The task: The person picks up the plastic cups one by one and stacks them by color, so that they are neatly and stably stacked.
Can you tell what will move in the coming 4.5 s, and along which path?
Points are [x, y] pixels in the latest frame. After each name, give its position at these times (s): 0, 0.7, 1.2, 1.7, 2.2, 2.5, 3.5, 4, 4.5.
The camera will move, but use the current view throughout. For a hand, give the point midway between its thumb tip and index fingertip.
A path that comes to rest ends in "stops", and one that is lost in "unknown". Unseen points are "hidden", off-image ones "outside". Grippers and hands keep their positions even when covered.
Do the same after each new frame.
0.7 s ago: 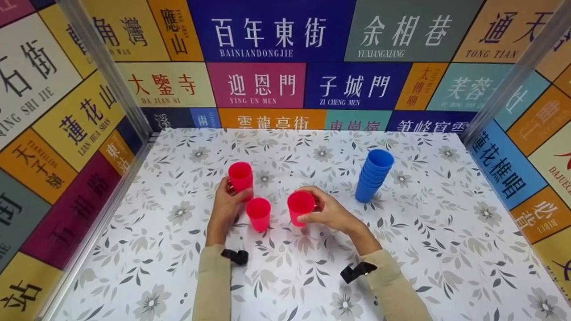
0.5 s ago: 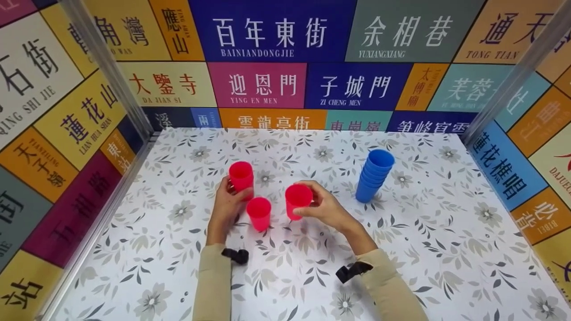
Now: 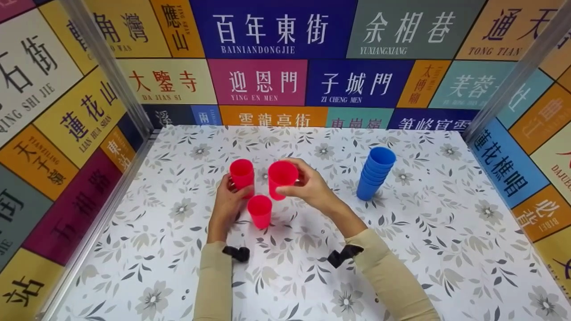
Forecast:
red plastic cup: [282, 178] [256, 154] [242, 145] [239, 155] [241, 167] stops
right hand: [284, 171] [258, 144] [244, 137] [241, 145] [244, 156] [244, 155] [256, 179] [267, 190] [264, 199]

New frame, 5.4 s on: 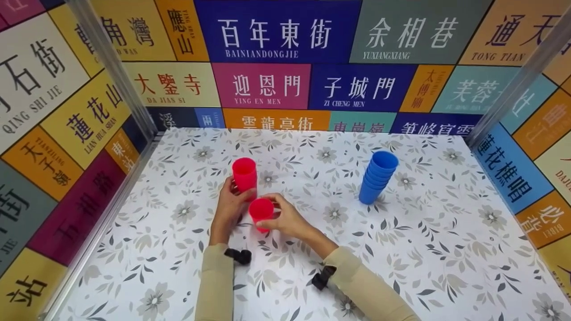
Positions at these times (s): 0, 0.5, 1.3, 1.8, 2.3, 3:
red plastic cup: [262, 214] [263, 206] [260, 186] [257, 169] [251, 155] [249, 153]
right hand: [264, 206] [266, 198] [264, 179] [262, 160] [255, 145] [253, 141]

